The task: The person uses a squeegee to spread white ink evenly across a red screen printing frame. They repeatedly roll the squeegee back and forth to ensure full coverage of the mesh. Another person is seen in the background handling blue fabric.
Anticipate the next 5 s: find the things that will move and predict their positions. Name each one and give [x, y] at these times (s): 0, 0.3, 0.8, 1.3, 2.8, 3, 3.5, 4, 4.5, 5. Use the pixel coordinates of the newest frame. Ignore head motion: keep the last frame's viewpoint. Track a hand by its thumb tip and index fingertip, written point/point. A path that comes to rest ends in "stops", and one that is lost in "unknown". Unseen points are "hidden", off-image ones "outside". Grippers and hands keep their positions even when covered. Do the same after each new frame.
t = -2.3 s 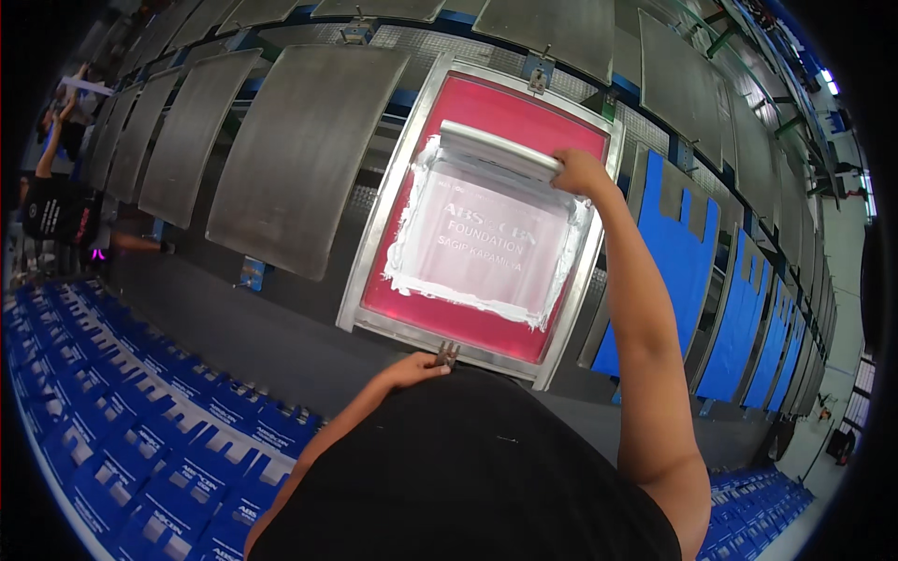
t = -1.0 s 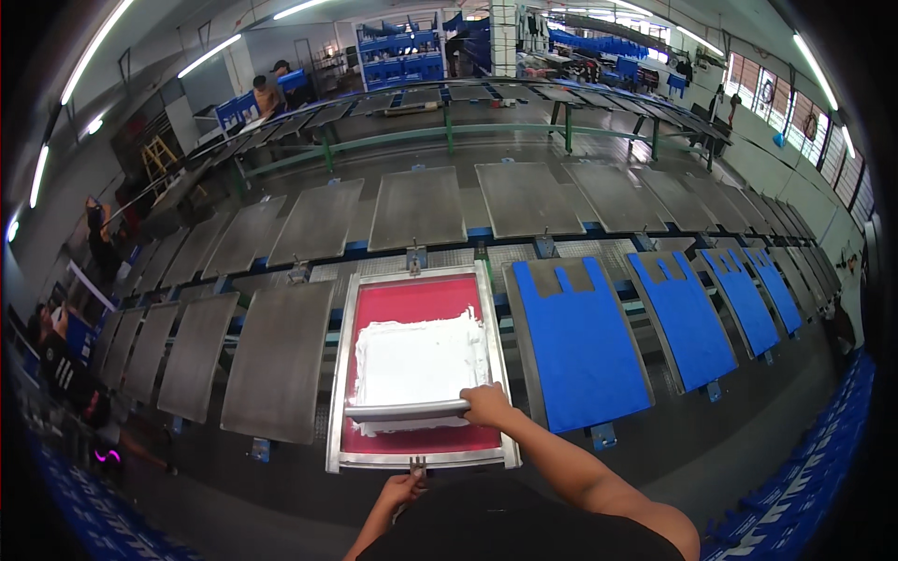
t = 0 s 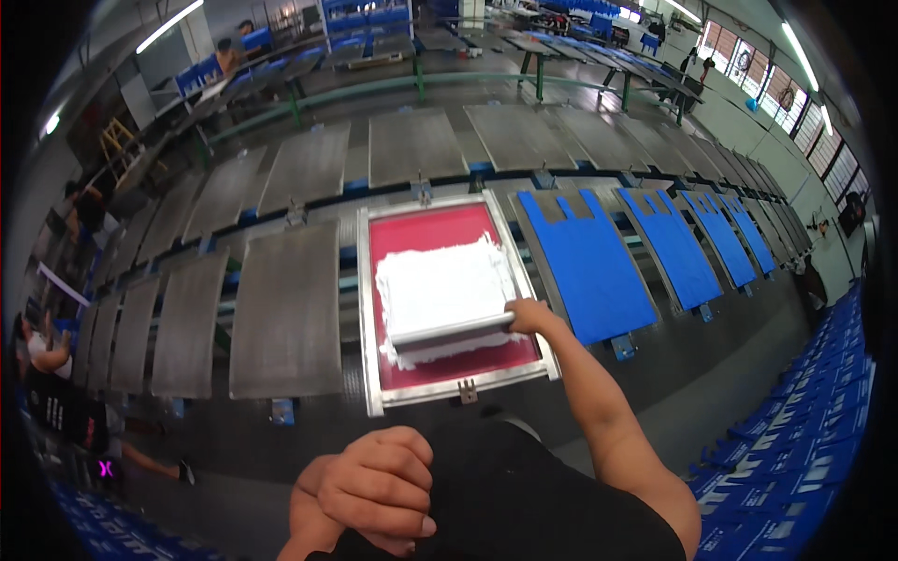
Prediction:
metal squeegee: [452, 335] [475, 330] [430, 363] [421, 377] [554, 350] [557, 338] [527, 349] [528, 350] [540, 375] [518, 342]
red screen printing frame: [446, 299] [446, 299] [446, 299] [427, 324] [543, 320] [542, 308] [521, 322] [516, 321] [512, 307] [512, 307]
left hand: [426, 541]/[433, 524] outside outside [333, 388]/[331, 395] [452, 388]/[440, 384] [455, 373]/[438, 371] [423, 370]/[412, 368] [423, 372]/[410, 369] [483, 388]/[484, 371] [469, 363]/[471, 342]
right hand: [510, 334]/[511, 319] [529, 323]/[530, 303] [499, 353]/[490, 337] [483, 375]/[482, 356] [613, 338]/[609, 329] [618, 325]/[614, 317] [593, 332]/[588, 322] [592, 334]/[586, 323] [601, 360]/[587, 352] [574, 330]/[562, 320]

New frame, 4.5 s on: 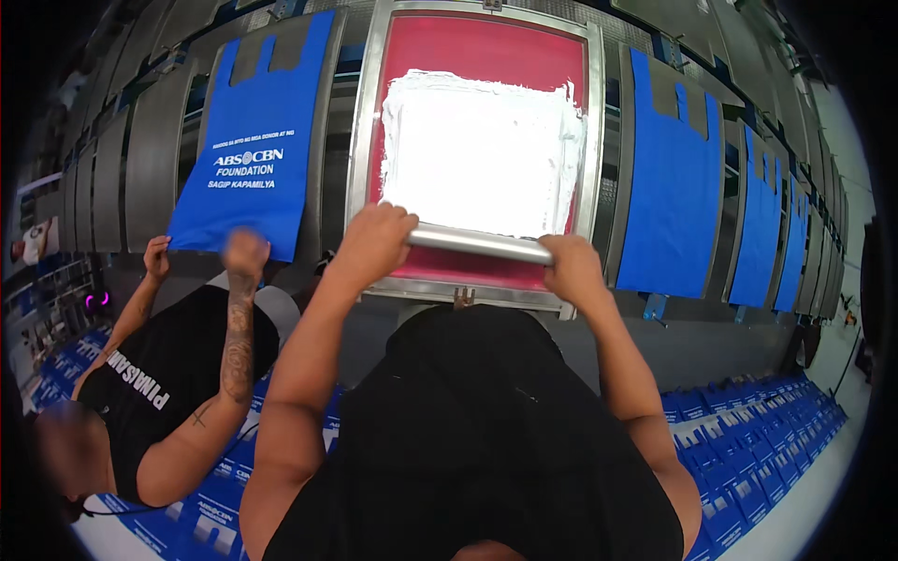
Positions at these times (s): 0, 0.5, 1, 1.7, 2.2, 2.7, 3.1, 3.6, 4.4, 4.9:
metal squeegee: [477, 244] [473, 190] [473, 260] [476, 260] [476, 223] [483, 140] [484, 148] [487, 77] [474, 269] [483, 219]
left hand: [405, 236]/[411, 218] [407, 195]/[414, 173] [406, 273]/[412, 254] [403, 255]/[414, 238] [404, 219]/[408, 202] [419, 148]/[412, 134] [419, 150]/[420, 135] [436, 249]/[422, 245] [472, 316]/[468, 334] [456, 297]/[435, 306]
right hand: [558, 257]/[548, 240] [548, 203]/[540, 186] [545, 282]/[536, 261] [553, 266]/[540, 244] [560, 235]/[543, 211] [565, 167]/[549, 148] [556, 169]/[543, 149] [570, 95]/[551, 76] [518, 277]/[503, 256] [559, 244]/[565, 225]

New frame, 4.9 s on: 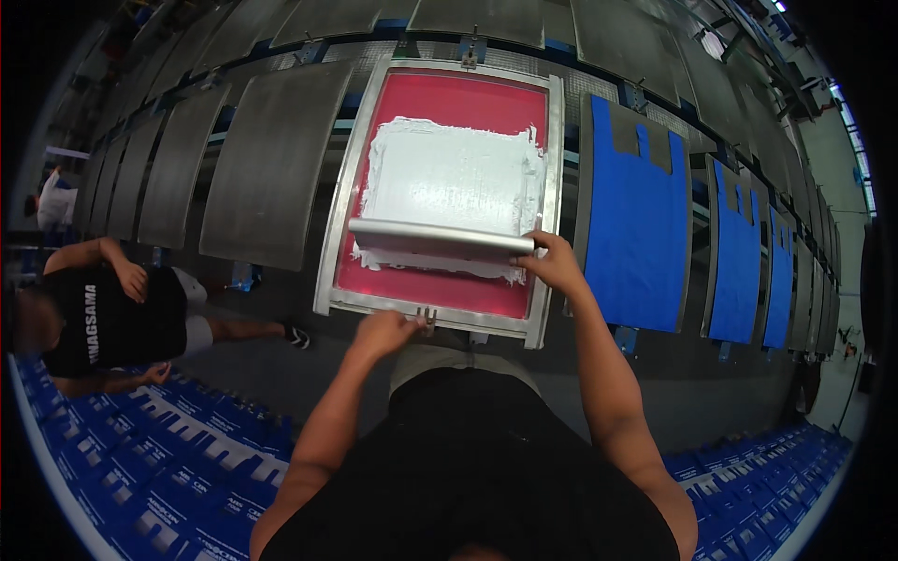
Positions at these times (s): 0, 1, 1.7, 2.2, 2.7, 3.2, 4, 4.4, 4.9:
metal squeegee: [442, 240] [633, 262] [456, 323] [375, 492] [545, 215] [392, 297] [460, 215] [472, 156] [493, 169]
red screen printing frame: [449, 194] [618, 228] [455, 264] [475, 230] stops
left hand: [416, 314]/[399, 326] [538, 258]/[529, 249] [315, 331]/[314, 311] [322, 487]/[312, 467] [469, 222]/[480, 196] [340, 305]/[338, 294] [401, 213]/[407, 201] [421, 166]/[415, 154] [439, 174]/[434, 161]
right hand: [514, 261]/[520, 244] [684, 280]/[682, 269] [541, 352]/[547, 327] [457, 504]/[451, 490] [614, 239]/[606, 223] [460, 314]/[451, 298] [524, 226]/[512, 211] [535, 182]/[524, 167] [555, 193]/[543, 176]

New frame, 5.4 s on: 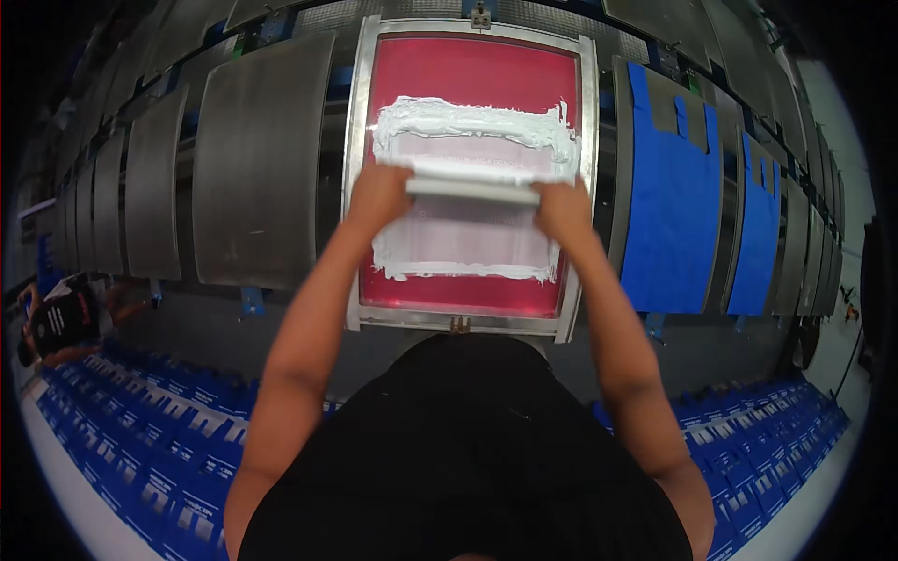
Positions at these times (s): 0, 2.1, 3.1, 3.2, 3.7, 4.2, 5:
metal squeegee: [473, 192] outside [323, 397] [343, 357] [347, 335] [319, 343] [383, 221]
red screen printing frame: [471, 173] outside [301, 371] [329, 338] [337, 328] [454, 170] [454, 170]
left hand: [405, 201]/[406, 186] outside [240, 395]/[240, 380] [261, 360]/[260, 348] [288, 341]/[287, 331] [272, 353]/[262, 336] [341, 233]/[340, 219]
right hand: [544, 213]/[533, 194] outside [385, 433]/[396, 413] [395, 383]/[406, 364] [381, 354]/[387, 342] [363, 361]/[359, 350] [434, 228]/[426, 215]

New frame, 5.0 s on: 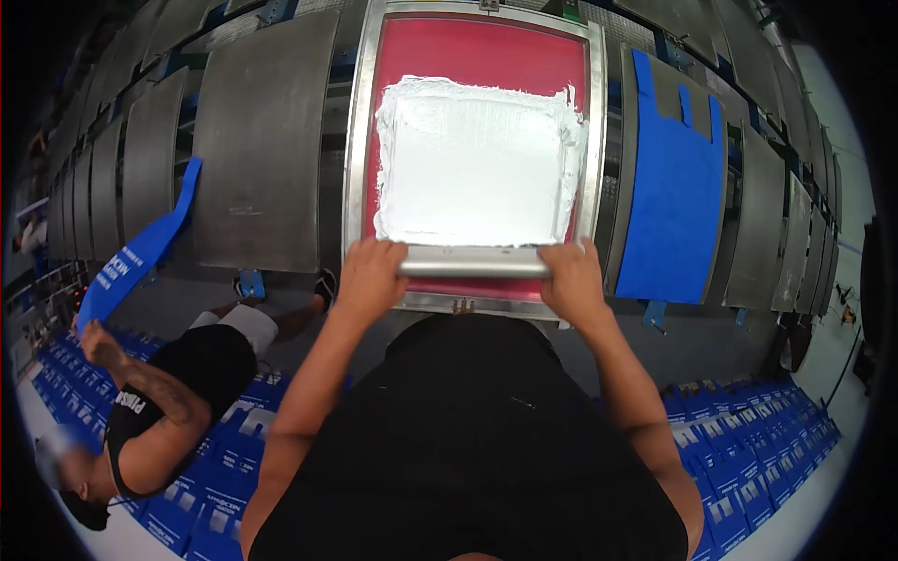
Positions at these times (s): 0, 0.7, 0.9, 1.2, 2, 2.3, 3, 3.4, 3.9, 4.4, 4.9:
metal squeegee: [473, 261] [482, 103] [476, 205] [471, 138] [501, 162] [458, 232] [396, 136] [246, 411] outside outside hidden
red screen printing frame: [477, 154] [477, 154] [477, 154] [477, 154] [477, 154] [477, 154] [477, 154] [287, 461] [373, 546] outside hidden
left hand: [399, 274]/[400, 252] [412, 117]/[408, 104] [400, 199]/[404, 187] [401, 142]/[406, 129] [437, 172]/[430, 150] [384, 236]/[394, 219] [367, 440]/[355, 434] [322, 538]/[327, 536] outside outside unknown
right hand: [549, 276]/[540, 255] [556, 132]/[546, 116] [561, 218]/[546, 195] [547, 157]/[537, 142] [576, 194]/[564, 177] [539, 252]/[527, 228] [544, 173]/[522, 125] [300, 459]/[281, 420] outside outside/[663, 553] unknown

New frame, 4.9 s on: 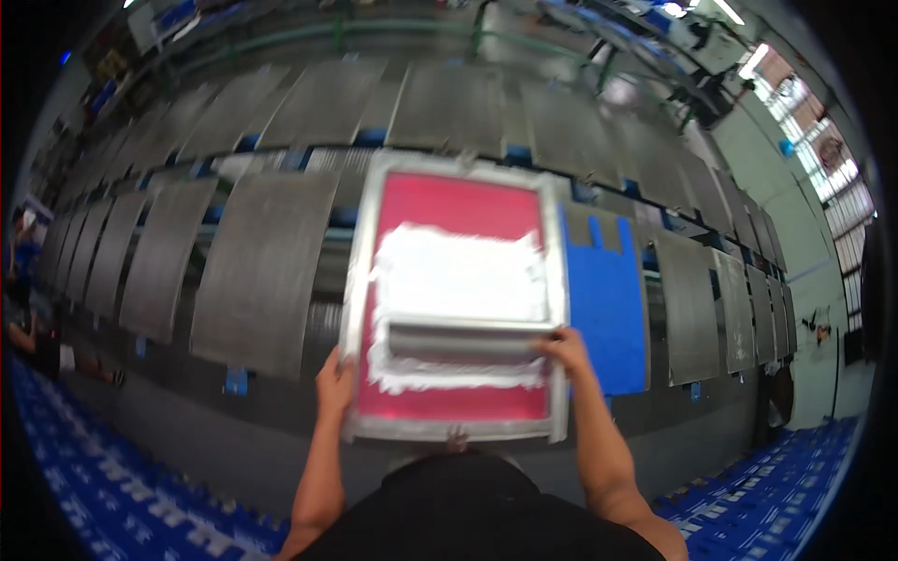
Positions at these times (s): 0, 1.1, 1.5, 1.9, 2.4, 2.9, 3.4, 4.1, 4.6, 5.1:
metal squeegee: [470, 339] [292, 278] [354, 278] [404, 257] [430, 274] [420, 275] [413, 268] [416, 249] [420, 238] [422, 250]
red screen printing frame: [457, 297] [282, 259] [352, 261] [404, 246] [429, 269] [417, 264] [430, 267] stops
left hand: [349, 351]/[342, 338] [242, 270]/[244, 266] [301, 275]/[301, 273] [354, 262]/[350, 262] [387, 277]/[383, 277] [374, 278]/[370, 277] [391, 262]/[392, 259] [395, 252]/[397, 245] [399, 241]/[401, 236] [400, 248]/[403, 244]
right hand: [538, 338]/[542, 330] [298, 287]/[306, 281] [375, 283]/[380, 279] [432, 259]/[435, 256] [456, 276]/[458, 273] [445, 277]/[447, 274] [443, 273]/[440, 268] [443, 253]/[440, 248] [444, 242]/[441, 238] [448, 251]/[443, 246]

